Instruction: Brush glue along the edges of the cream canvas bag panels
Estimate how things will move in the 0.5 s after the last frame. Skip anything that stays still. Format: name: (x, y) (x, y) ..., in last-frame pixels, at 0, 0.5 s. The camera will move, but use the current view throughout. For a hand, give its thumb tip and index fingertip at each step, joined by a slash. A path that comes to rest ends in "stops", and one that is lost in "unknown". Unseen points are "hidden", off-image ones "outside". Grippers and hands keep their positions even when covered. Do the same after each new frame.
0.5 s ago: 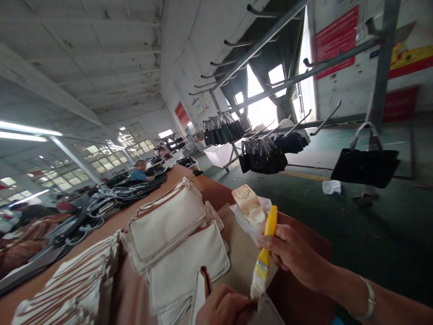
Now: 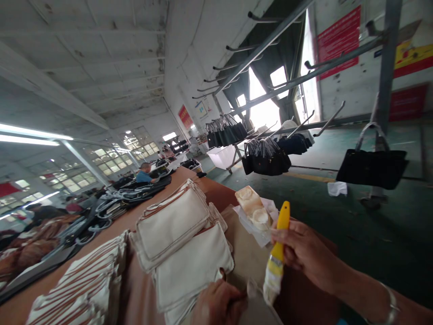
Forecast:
yellow glue brush: (277, 251) (341, 199)
right hand: (270, 231)/(275, 245) (341, 185)/(342, 195)

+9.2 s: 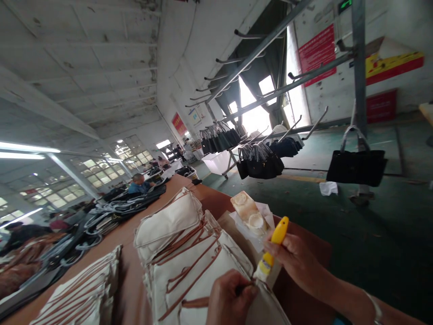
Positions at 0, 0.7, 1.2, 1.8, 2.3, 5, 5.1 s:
yellow glue brush: (271, 248) (263, 211) (260, 223) (263, 240) (270, 237) hidden (276, 255)
cream canvas bag panel with brown trim: (257, 310) (238, 289) (242, 289) (257, 301) (264, 311) hidden hidden
left hand: (253, 284)/(247, 296) (183, 272)/(183, 289) (227, 257)/(227, 267) (248, 282)/(249, 285) (256, 296)/(257, 297) (165, 310)/(161, 298) (184, 299)/(184, 286)
right hand: (268, 236)/(271, 245) (259, 211)/(262, 216) (259, 224)/(259, 227) (260, 231)/(263, 240) (266, 230)/(274, 242) unknown

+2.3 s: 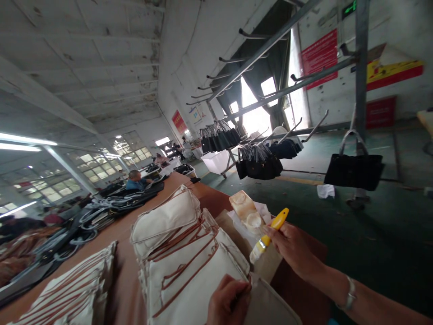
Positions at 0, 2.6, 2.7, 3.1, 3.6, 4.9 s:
yellow glue brush: (269, 236) hidden (273, 254) (295, 245) (291, 245) (255, 241)
cream canvas bag panel with brown trim: (202, 289) (202, 289) (202, 289) (218, 271) (220, 283) (237, 302)
left hand: (252, 294)/(253, 295) (159, 307)/(156, 295) (179, 296)/(180, 283) (209, 263)/(211, 264) (207, 277)/(208, 281) (234, 280)/(235, 285)

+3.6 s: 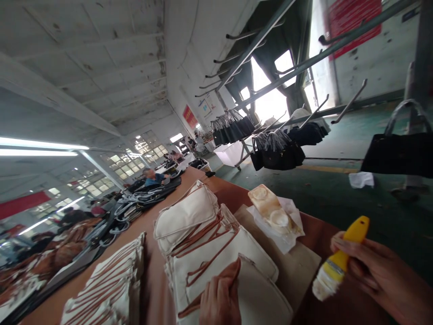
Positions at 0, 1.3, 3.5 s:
yellow glue brush: (341, 258) (290, 251) (366, 235)
cream canvas bag panel with brown trim: (249, 298) (272, 321) (261, 300)
left hand: (231, 282)/(233, 285) (264, 291)/(265, 295) (204, 314)/(205, 311)
right hand: (337, 238)/(338, 253) (284, 246)/(284, 251) (363, 222)/(364, 233)

